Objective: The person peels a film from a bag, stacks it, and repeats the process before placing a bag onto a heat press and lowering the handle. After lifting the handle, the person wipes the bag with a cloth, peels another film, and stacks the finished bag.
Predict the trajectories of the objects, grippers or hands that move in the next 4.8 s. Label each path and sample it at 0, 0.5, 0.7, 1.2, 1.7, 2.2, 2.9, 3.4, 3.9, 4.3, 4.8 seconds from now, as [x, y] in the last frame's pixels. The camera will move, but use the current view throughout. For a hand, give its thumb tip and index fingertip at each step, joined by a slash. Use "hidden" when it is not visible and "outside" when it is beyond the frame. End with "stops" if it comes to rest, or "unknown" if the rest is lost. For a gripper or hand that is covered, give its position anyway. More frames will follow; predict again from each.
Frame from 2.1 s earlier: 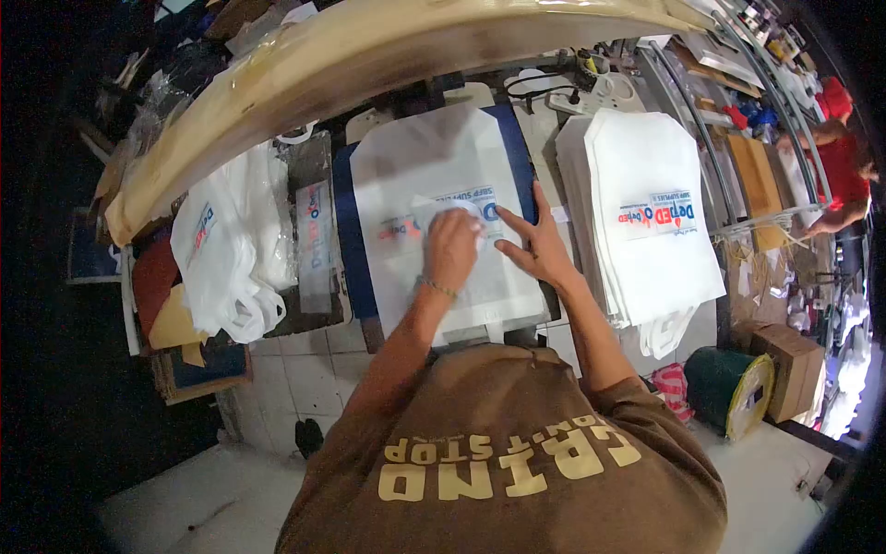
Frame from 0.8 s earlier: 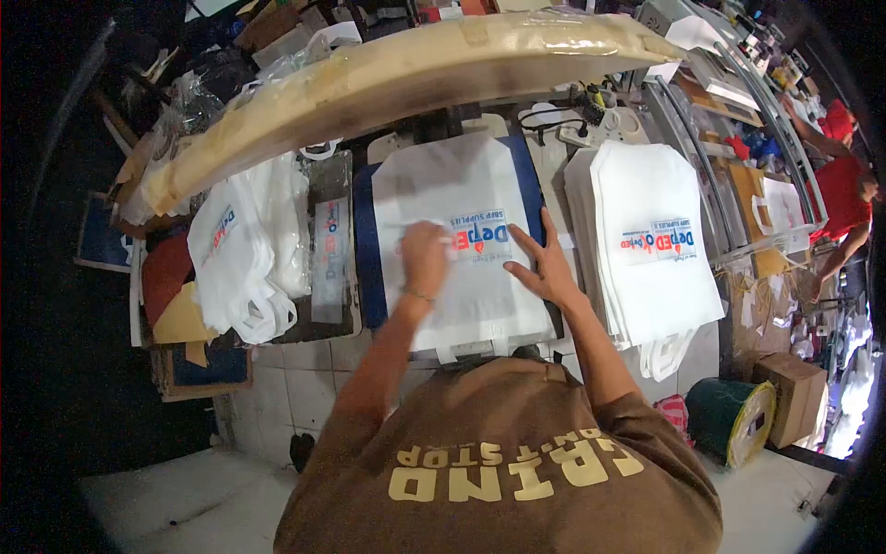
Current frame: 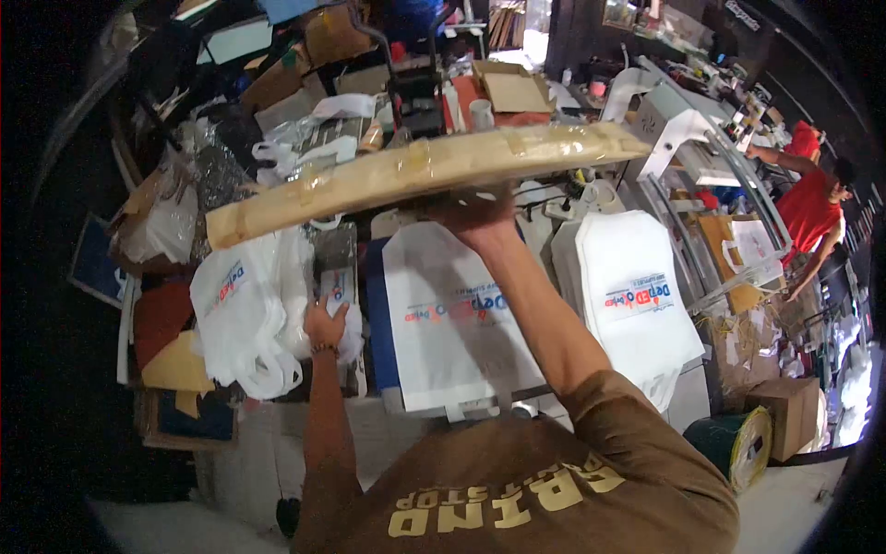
clear backing film: [454, 306] [454, 306] [454, 306] [454, 306] [454, 306] [454, 310] [450, 312] [459, 319] [466, 328] [475, 338] hidden
left hand: [340, 302]/[323, 294] [337, 209]/[387, 176] [334, 184]/[380, 146] [400, 284]/[392, 275] [408, 307]/[394, 291] [412, 310]/[411, 307] [438, 335]/[438, 333] [457, 345]/[457, 342] [473, 362]/[475, 360] [479, 371]/[481, 366] [434, 300]/[430, 289]
right hand: [517, 172]/[454, 158] [524, 196]/[473, 200] [541, 206]/[491, 207] [508, 307]/[521, 276] [507, 325]/[522, 293] [507, 326]/[523, 295] [507, 326]/[522, 295] [507, 326]/[514, 298] [514, 336]/[517, 298] [518, 337]/[520, 299] [520, 332]/[523, 299]

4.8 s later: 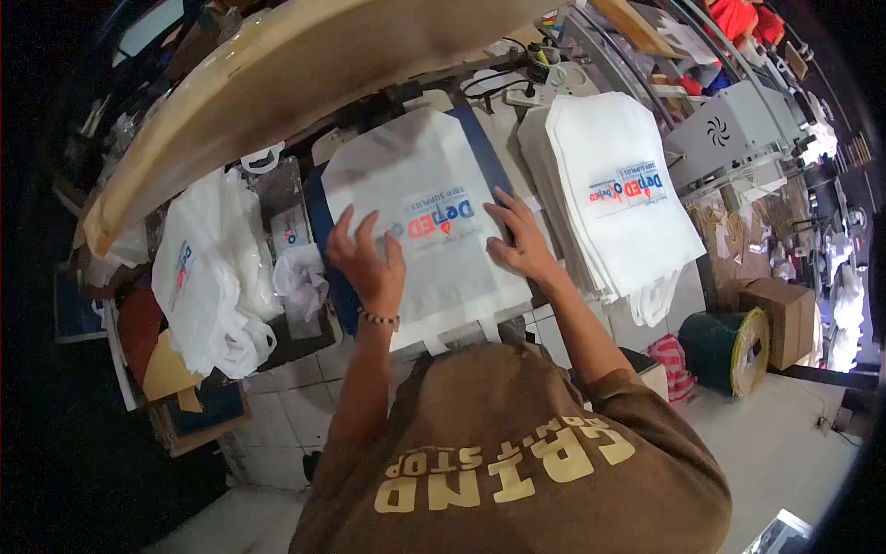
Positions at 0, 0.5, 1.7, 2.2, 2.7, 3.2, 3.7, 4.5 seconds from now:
heat press upper platen with handle: [298, 76] [298, 76] [298, 76] [332, 91] [360, 105] [432, 278] [416, 243] [419, 240]
left hand: [380, 226]/[372, 215] [480, 233]/[475, 223] [425, 148]/[438, 111] unknown

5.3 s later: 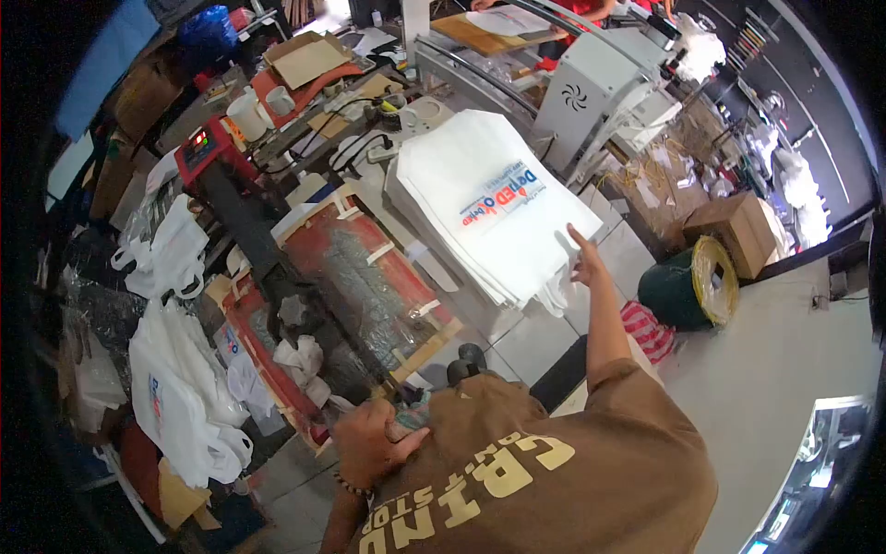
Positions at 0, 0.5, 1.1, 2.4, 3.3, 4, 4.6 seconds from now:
heat press upper platen with handle: [332, 312] [339, 304] [350, 301] [365, 255] stops
stack of white printed bags: [491, 205] [488, 205] [495, 205] [479, 214] [490, 204] [499, 214] [603, 320]
left hand: [425, 432]/[390, 421] [425, 427]/[387, 420] [420, 426]/[385, 416] [427, 248]/[413, 250] [448, 224]/[453, 241] [452, 215]/[463, 220] [575, 263]/[571, 274]
right hand: [568, 226]/[582, 242] [545, 229]/[566, 219] [572, 224]/[601, 231] [524, 168]/[524, 166] [523, 174]/[527, 177] [531, 180]/[524, 191] [622, 353]/[615, 345]

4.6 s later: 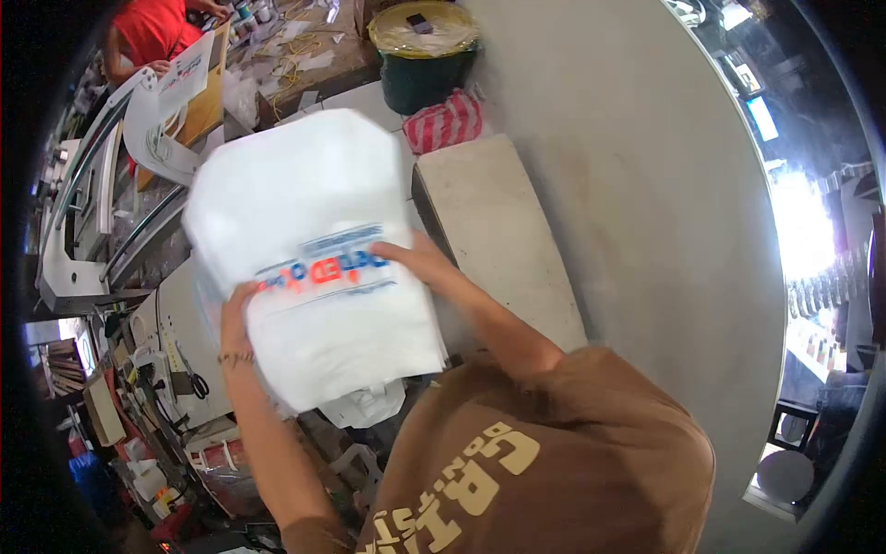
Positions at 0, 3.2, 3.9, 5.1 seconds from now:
stack of white printed bags: [318, 263] [491, 220] [486, 205] [488, 208]
left hand: [250, 279]/[267, 279] [468, 169]/[459, 161] [475, 145]/[463, 149] [392, 147]/[389, 146]
right hand: [372, 244]/[374, 232] [535, 240]/[517, 225] [530, 259]/[529, 265] [527, 290]/[539, 299]

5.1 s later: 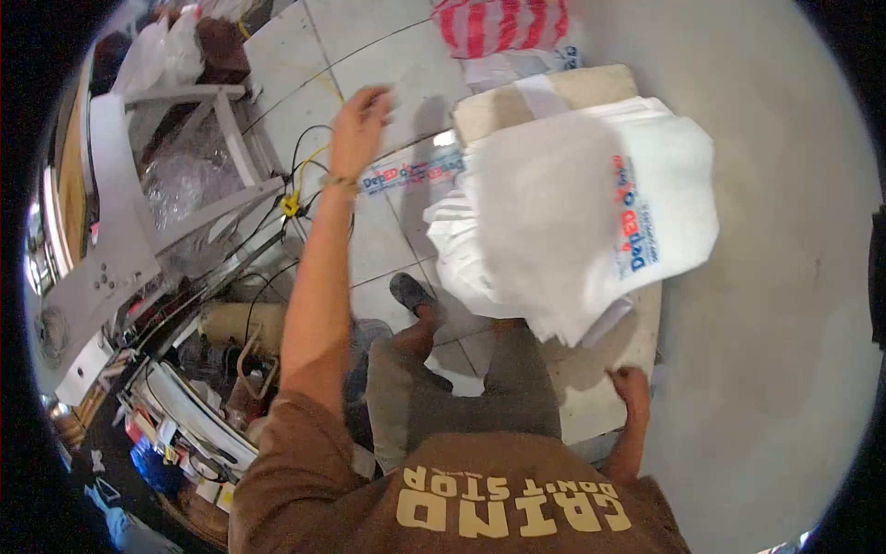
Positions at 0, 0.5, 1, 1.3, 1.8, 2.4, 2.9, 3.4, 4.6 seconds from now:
printed logo transfer film: [411, 172] [411, 172] [401, 180] [401, 165] [368, 200] [369, 251] [365, 340] [199, 494] [185, 471]
printed logo transfer film: hidden [449, 214] [449, 184] [444, 184] [437, 184] [381, 216] [363, 308] [183, 466] [208, 413]
printed logo transfer film: [340, 199] [340, 199] [340, 199] [340, 199] [314, 214] [364, 243] hidden hidden hidden
left hand: [392, 105]/[389, 96] [386, 210]/[382, 183] [405, 183]/[394, 163] [382, 180]/[380, 159] [345, 199]/[344, 187] [380, 247]/[378, 237] [345, 321]/[351, 314] [204, 490]/[184, 461] [167, 463]/[165, 459]
right hand: [601, 361]/[611, 364] [429, 226]/[447, 228] [439, 199]/[473, 182] [440, 198]/[476, 181] [440, 194]/[463, 180] [392, 233]/[401, 223] [383, 329]/[379, 297] [208, 482]/[203, 456] [216, 418]/[227, 414]

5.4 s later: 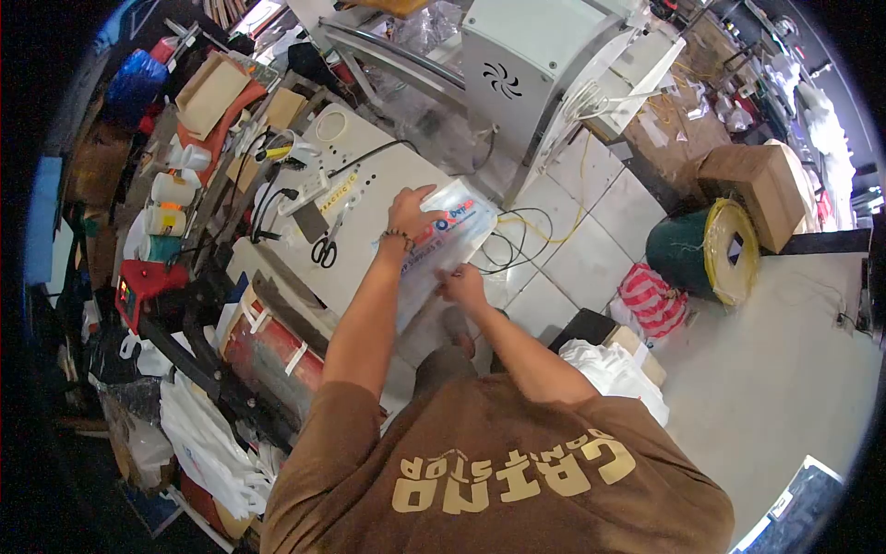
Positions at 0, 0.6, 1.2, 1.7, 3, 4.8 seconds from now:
heat press upper platen with handle: [253, 363] [253, 363] [253, 363] [253, 363] [284, 399] hidden
printed logo transfer film: [440, 233] [411, 232] [427, 252] [397, 241] [378, 270] [378, 270]
printed logo transfer film: [440, 259] [440, 252] [416, 234] stops
left hand: [440, 214]/[431, 186] [412, 186]/[398, 179] [436, 284]/[418, 253] [411, 280]/[390, 254] [242, 426]/[237, 410] unknown
right hand: [435, 266]/[442, 278] [436, 266]/[441, 278] [455, 257]/[454, 259] [440, 245]/[439, 247] [336, 533]/[325, 505] unknown

